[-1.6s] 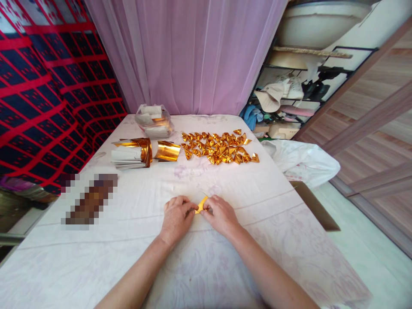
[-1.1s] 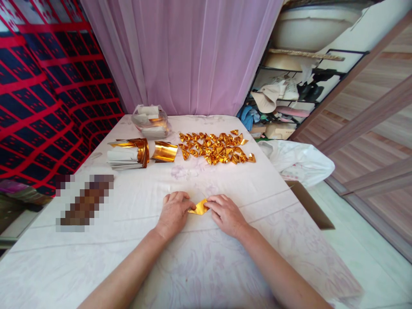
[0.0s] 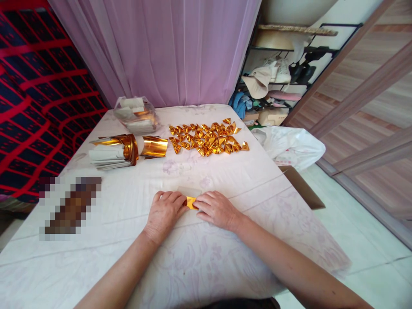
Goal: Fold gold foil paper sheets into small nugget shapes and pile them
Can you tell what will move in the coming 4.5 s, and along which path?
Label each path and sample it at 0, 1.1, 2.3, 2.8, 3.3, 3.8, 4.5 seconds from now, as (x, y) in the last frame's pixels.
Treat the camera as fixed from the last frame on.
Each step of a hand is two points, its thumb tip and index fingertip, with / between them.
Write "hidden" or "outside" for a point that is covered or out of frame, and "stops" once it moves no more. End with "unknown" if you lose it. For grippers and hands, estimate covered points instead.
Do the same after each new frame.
right hand: (196, 213)/(194, 207) (198, 205)/(196, 207) (194, 197)/(195, 201) (194, 196)/(196, 201) (194, 198)/(195, 201) (200, 196)/(197, 199) (195, 201)/(191, 204)

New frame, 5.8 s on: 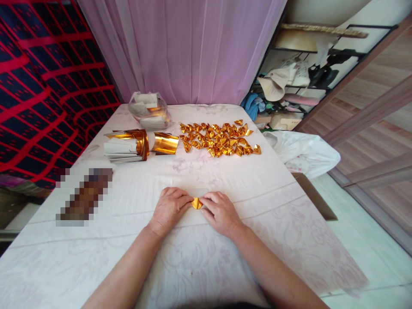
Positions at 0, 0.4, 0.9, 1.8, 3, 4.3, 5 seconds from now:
right hand: (204, 208)/(198, 203) (204, 204)/(199, 200) (204, 201)/(203, 204) (204, 198)/(204, 199) (205, 198)/(200, 194) (199, 199)/(204, 200) (211, 197)/(213, 200)

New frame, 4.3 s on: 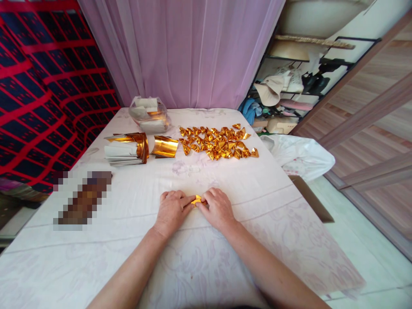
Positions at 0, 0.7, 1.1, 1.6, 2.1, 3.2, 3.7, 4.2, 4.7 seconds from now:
small folded gold foil sheet: (196, 200) (197, 202) (199, 200) (195, 204) (194, 203) (200, 204) (203, 206) (198, 206) (198, 204)
left hand: (194, 203)/(197, 198) (184, 206)/(188, 203) (198, 221)/(198, 206) (196, 222)/(196, 206) (191, 225)/(192, 211) (198, 208)/(196, 201) (197, 205)/(201, 206) (188, 209)/(197, 209) (191, 208)/(196, 208)
right hand: (199, 202)/(203, 203) (210, 199)/(212, 202) (211, 199)/(211, 200) (196, 196)/(195, 196) (197, 193)/(195, 194) (211, 204)/(206, 199) (211, 205)/(206, 200) (209, 206)/(201, 204) (206, 207)/(200, 207)

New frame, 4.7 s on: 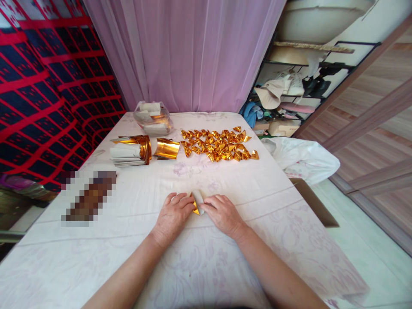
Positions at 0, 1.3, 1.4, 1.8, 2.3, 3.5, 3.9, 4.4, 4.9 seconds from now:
left hand: (191, 208)/(195, 208) (193, 212)/(195, 210) (194, 212)/(195, 210) (194, 211)/(195, 209) (194, 212)/(195, 209) (196, 211)/(195, 209) (195, 212)/(195, 209) (190, 213)/(194, 209) (183, 203)/(193, 197)
right hand: (205, 208)/(199, 207) (203, 211)/(200, 212) (203, 211)/(202, 212) (201, 208)/(201, 209) (201, 207)/(200, 207) (203, 205)/(201, 204) (203, 205)/(200, 203) (215, 200)/(205, 193) (213, 203)/(203, 197)

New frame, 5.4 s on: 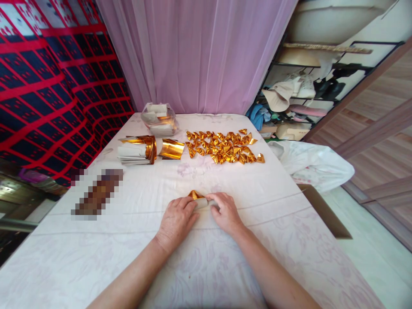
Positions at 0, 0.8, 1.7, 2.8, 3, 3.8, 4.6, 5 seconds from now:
small folded gold foil sheet: (198, 199) (195, 199) (193, 199) (194, 200) (194, 200) (194, 201) (192, 202) (190, 201)
left hand: (195, 213)/(196, 205) (195, 206)/(194, 205) (192, 209)/(191, 212) (193, 208)/(191, 211) (193, 208)/(191, 211) (192, 207)/(191, 207) (179, 209)/(184, 208) (174, 202)/(182, 196)
right hand: (215, 207)/(205, 198) (210, 205)/(200, 201) (203, 208)/(199, 207) (209, 214)/(196, 209) (208, 214)/(196, 209) (206, 215)/(196, 209) (204, 213)/(197, 210) (203, 212)/(193, 207)

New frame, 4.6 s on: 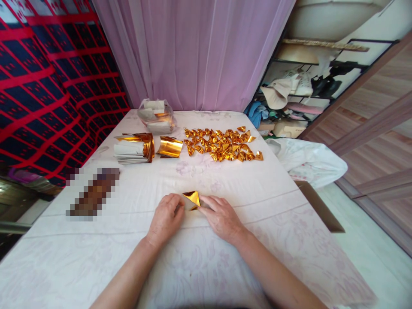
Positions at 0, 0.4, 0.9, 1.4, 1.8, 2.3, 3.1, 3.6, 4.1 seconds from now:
left hand: (178, 207)/(183, 206) (174, 200)/(181, 194) (180, 200)/(184, 196) (184, 201)/(188, 200) (186, 201)/(188, 200) (186, 201)/(189, 201) (190, 197)/(187, 202) (187, 196)/(189, 198) (190, 197)/(194, 197)
right hand: (204, 211)/(196, 208) (203, 210)/(193, 205) (199, 209)/(195, 207) (200, 208)/(195, 204) (201, 206)/(195, 202) (202, 203)/(197, 203) (205, 200)/(203, 201) (206, 198)/(203, 201) (200, 198)/(203, 199)

